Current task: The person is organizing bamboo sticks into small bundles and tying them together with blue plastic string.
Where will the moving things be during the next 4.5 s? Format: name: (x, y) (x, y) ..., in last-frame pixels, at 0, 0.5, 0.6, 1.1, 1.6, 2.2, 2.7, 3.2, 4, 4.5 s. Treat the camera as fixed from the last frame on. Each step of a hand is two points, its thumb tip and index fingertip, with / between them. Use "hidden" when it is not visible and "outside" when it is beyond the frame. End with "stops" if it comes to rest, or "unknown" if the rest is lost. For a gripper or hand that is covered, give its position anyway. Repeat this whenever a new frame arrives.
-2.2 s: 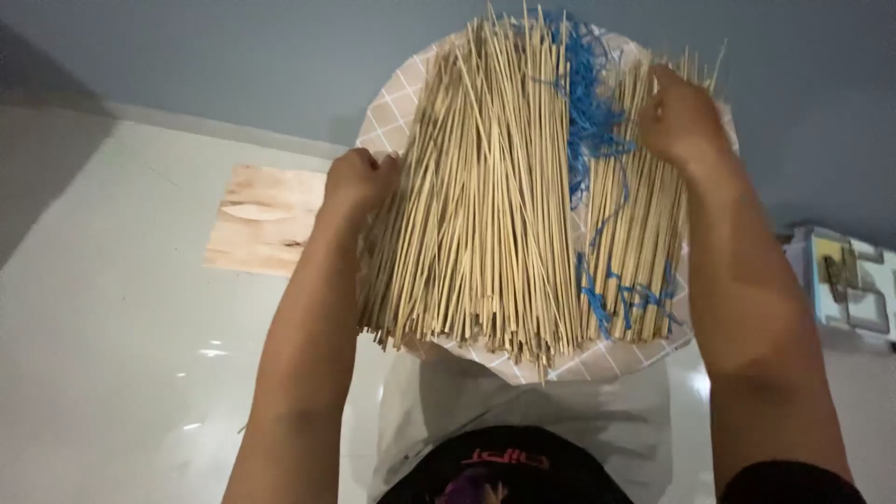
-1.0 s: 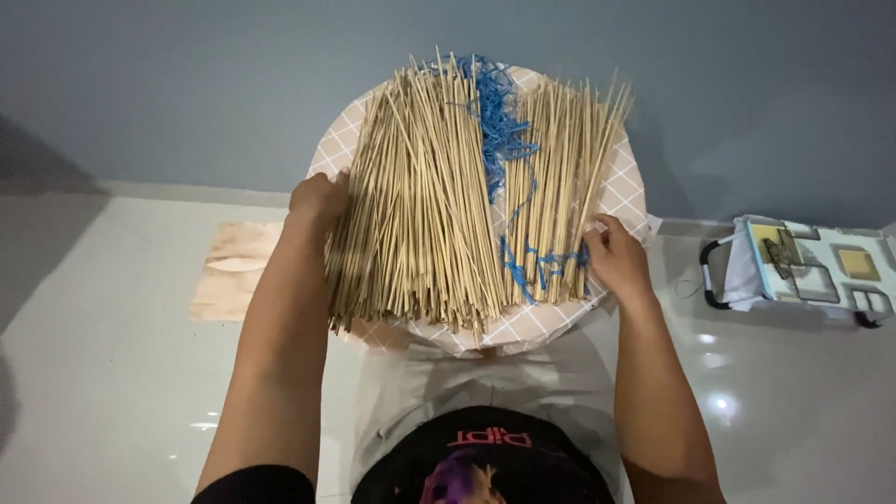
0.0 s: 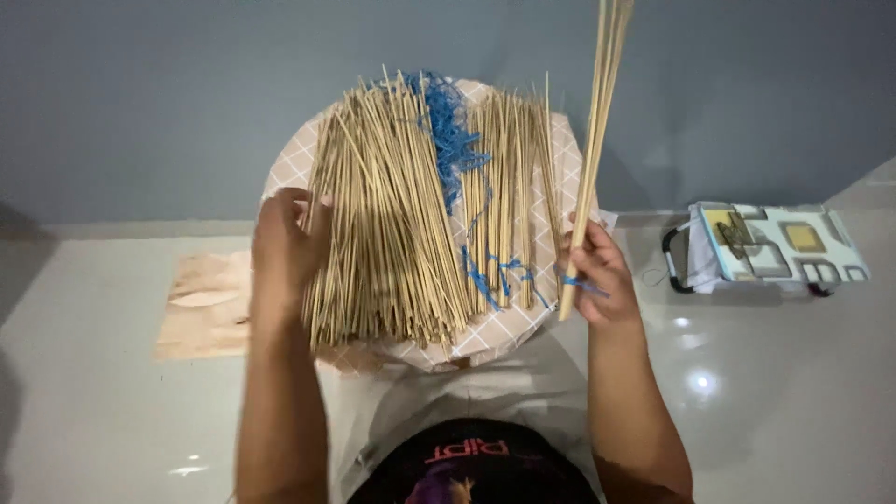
small bundle of bamboo sticks: (591, 157) (556, 178) (556, 179) (538, 192) (591, 216) (638, 289) (463, 142) (429, 196) hidden hidden
piece of blue plastic string: (577, 283) (513, 301) (510, 299) (504, 304) (494, 303) (442, 337) (393, 370) (352, 354) (382, 386) (455, 123)
left hand: (327, 205)/(308, 205) (502, 312)/(507, 294) (498, 306)/(503, 294) (488, 304)/(496, 297) (473, 295)/(480, 300) (374, 332)/(375, 327) (369, 356)/(367, 352) (358, 357)/(358, 351) (369, 370)/(382, 372) (457, 119)/(458, 118)
right hand: (575, 253)/(575, 218) (520, 276)/(528, 237) (513, 274)/(524, 238) (504, 279)/(522, 243) (526, 287)/(531, 254) (601, 313)/(609, 320) (451, 183)/(436, 188) (425, 217)/(434, 235) (515, 271)/(515, 242) (554, 267)/(561, 243)

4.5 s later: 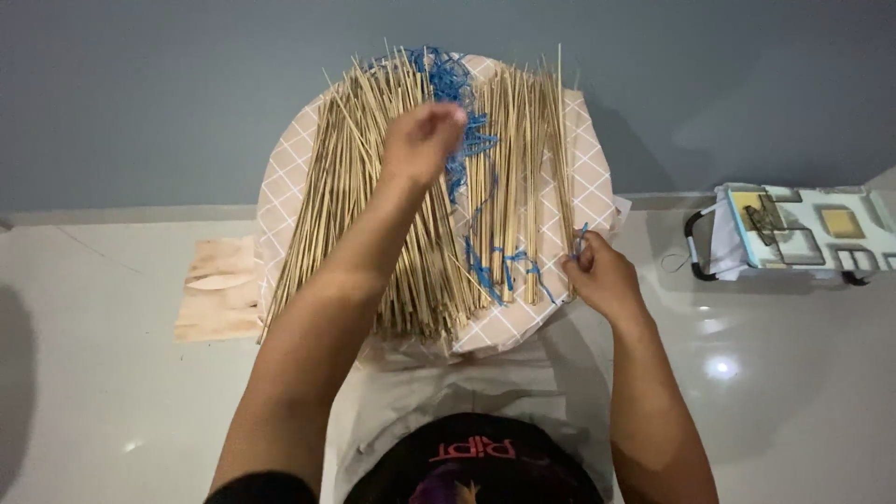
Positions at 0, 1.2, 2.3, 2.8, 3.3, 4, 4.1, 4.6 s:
small bundle of bamboo sticks: (563, 189) (569, 190) (556, 211) (534, 228) (517, 224) (534, 228) (535, 228) (541, 223)
piece of blue plastic string: (580, 244) (544, 297) (493, 330) (493, 346) (484, 346) (495, 347) stops
left hand: (461, 114)/(463, 112) (524, 348)/(520, 308) (485, 325)/(493, 321) (483, 343)/(498, 333) (475, 329)/(473, 331) (485, 346)/(485, 343) stops
right hand: (566, 266)/(575, 241) (538, 303)/(558, 259) (507, 291)/(519, 245) (505, 295)/(517, 250) (489, 294)/(503, 259) (505, 295)/(515, 253) stops

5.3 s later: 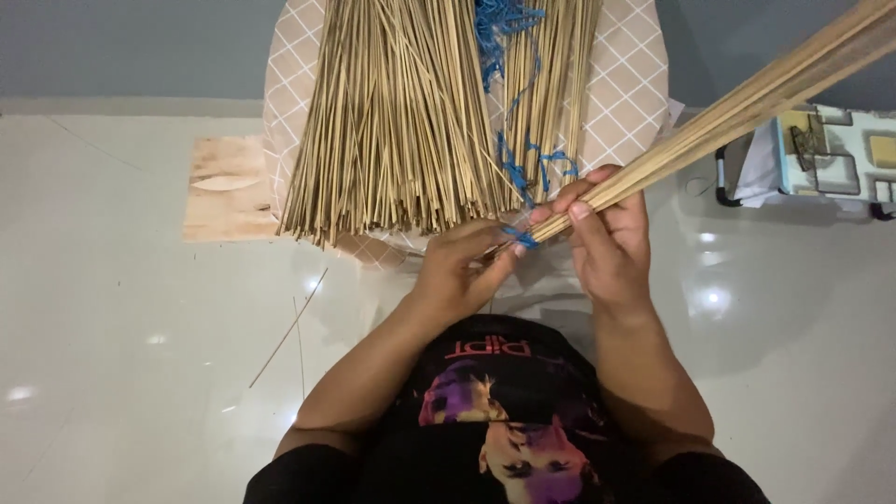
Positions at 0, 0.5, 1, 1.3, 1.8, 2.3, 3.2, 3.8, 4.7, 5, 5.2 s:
small bundle of bamboo sticks: (693, 140) (705, 190) (463, 88) (419, 93) hidden hidden hidden hidden hidden hidden hidden
small bundle of bamboo sticks: (577, 91) (577, 91) (577, 91) (577, 91) (577, 91) (577, 91) (588, 93) (656, 92) (675, 135) (703, 235) (704, 212)
piece of blue plastic string: (521, 238) (425, 212) (320, 267) (322, 261) (341, 226) hidden hidden hidden hidden hidden hidden
piece of blue plastic string: hidden (568, 185) (568, 185) (568, 185) (568, 185) (574, 189) (580, 194) (562, 217) (527, 243) (523, 227) (347, 278)
left hand: (517, 253)/(519, 244) (402, 199)/(412, 190) (289, 239)/(301, 228) (298, 242)/(315, 231) (349, 222)/(355, 205) (395, 217)/(374, 170) (430, 235)/(425, 204) (553, 239)/(549, 201) (507, 226)/(517, 232) (449, 219)/(462, 224) (339, 254)/(346, 240)
right hand: (580, 204)/(597, 175) (661, 204)/(679, 178) (461, 105)/(453, 94) (441, 121)/(437, 119) (437, 157)/(466, 97) (478, 162)/(465, 178) (570, 162)/(581, 134) (585, 177)/(679, 110) (583, 198)/(580, 195) (663, 243)/(642, 244) (656, 231)/(632, 246)

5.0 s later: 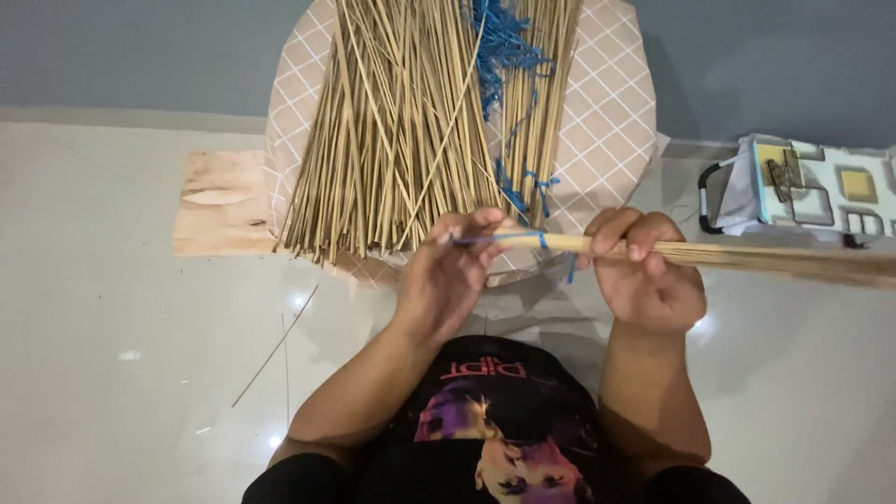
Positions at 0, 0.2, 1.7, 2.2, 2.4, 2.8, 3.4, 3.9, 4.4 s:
small bundle of bamboo sticks: (693, 255) (694, 233) hidden hidden hidden hidden hidden hidden hidden
small bundle of bamboo sticks: (549, 105) (549, 105) (549, 105) (575, 101) (577, 98) (594, 100) (620, 75) (533, 118) (549, 122)
piece of blue plastic string: (525, 241) (364, 282) (446, 176) outside hidden hidden hidden hidden hidden
piece of blue plastic string: (543, 186) (543, 186) (543, 186) (560, 200) (571, 198) (611, 172) (518, 208) (521, 233) (534, 233)
left hand: (451, 231)/(464, 236) (345, 261)/(353, 248) (411, 164)/(421, 172) (470, 3)/outside outside (507, 155)/(512, 145) (528, 227)/(530, 205) (522, 234)/(522, 226) (523, 244)/(530, 229)
right hand: (655, 261)/(635, 262) (649, 250)/(626, 263) (538, 161)/(555, 133) (545, 165)/(545, 141) (553, 164)/(551, 140) (597, 144)/(604, 120) (558, 181)/(574, 139) (532, 191)/(542, 154) (548, 191)/(560, 153)

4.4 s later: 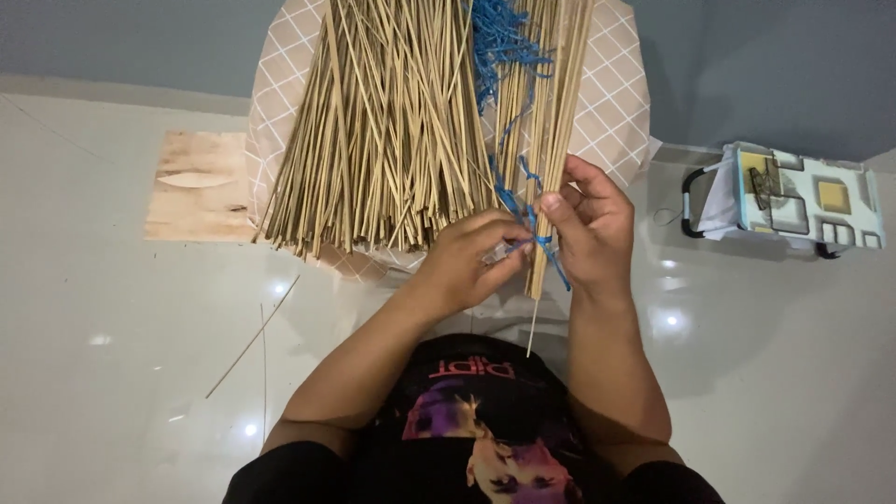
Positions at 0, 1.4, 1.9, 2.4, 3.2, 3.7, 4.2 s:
small bundle of bamboo sticks: (557, 133) (624, 123) (721, 174) (497, 50) (456, 102) (456, 111) hidden
piece of blue plastic string: (545, 248) (513, 235) (487, 282) (388, 363) (371, 311) (344, 280) (407, 293)
left hand: (521, 252)/(529, 238) (532, 242)/(531, 215) (469, 303)/(480, 289) (380, 341)/(390, 331) (352, 290)/(360, 283) (332, 269)/(339, 259) (388, 290)/(385, 278)
right hand: (547, 200)/(560, 161) (543, 202)/(569, 154) (699, 177)/(729, 141) (474, 64)/(477, 40) (446, 111)/(472, 61) (449, 133)/(458, 99) (425, 328)/(397, 279)

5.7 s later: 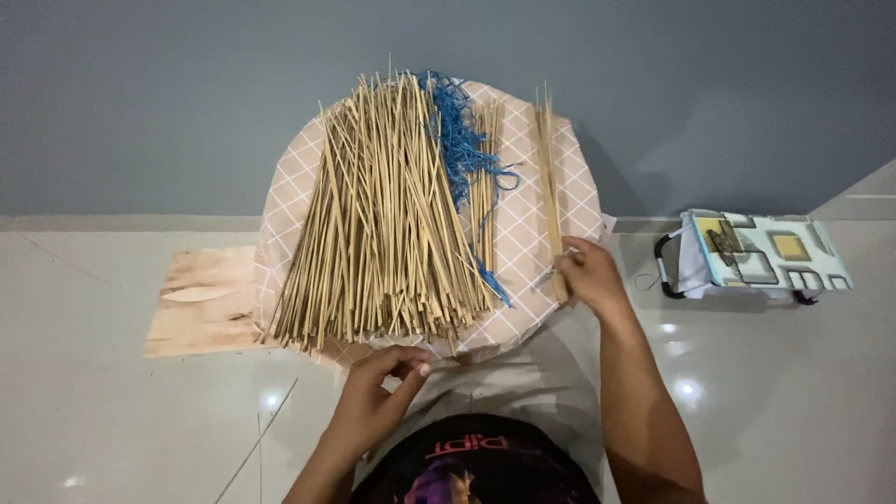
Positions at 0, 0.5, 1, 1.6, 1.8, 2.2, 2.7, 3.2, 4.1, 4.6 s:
small bundle of bamboo sticks: (550, 199) (624, 200) (618, 214) (553, 234) (589, 231) (625, 260) (639, 275) (677, 278) (339, 330) (324, 335)
piece of blue plastic string: (550, 273) (532, 321) (519, 322) (512, 333) (507, 325) (497, 327) (511, 329) (462, 417) hidden hidden
left hand: (426, 372)/(432, 362) (526, 330)/(529, 294) (513, 322)/(515, 312) (504, 337)/(501, 328) (496, 332)/(496, 326) (487, 321)/(495, 329) (499, 337)/(502, 324) (459, 400)/(471, 399) (436, 330)/(441, 349) (445, 353)/(451, 373)
right hand: (561, 264)/(563, 242) (530, 303)/(546, 265) (549, 286)/(550, 265) (530, 294)/(526, 271) (539, 293)/(539, 271) (559, 314)/(550, 298) (585, 293)/(574, 297) (654, 280)/(643, 281) (463, 379)/(473, 400) (450, 378)/(449, 380)

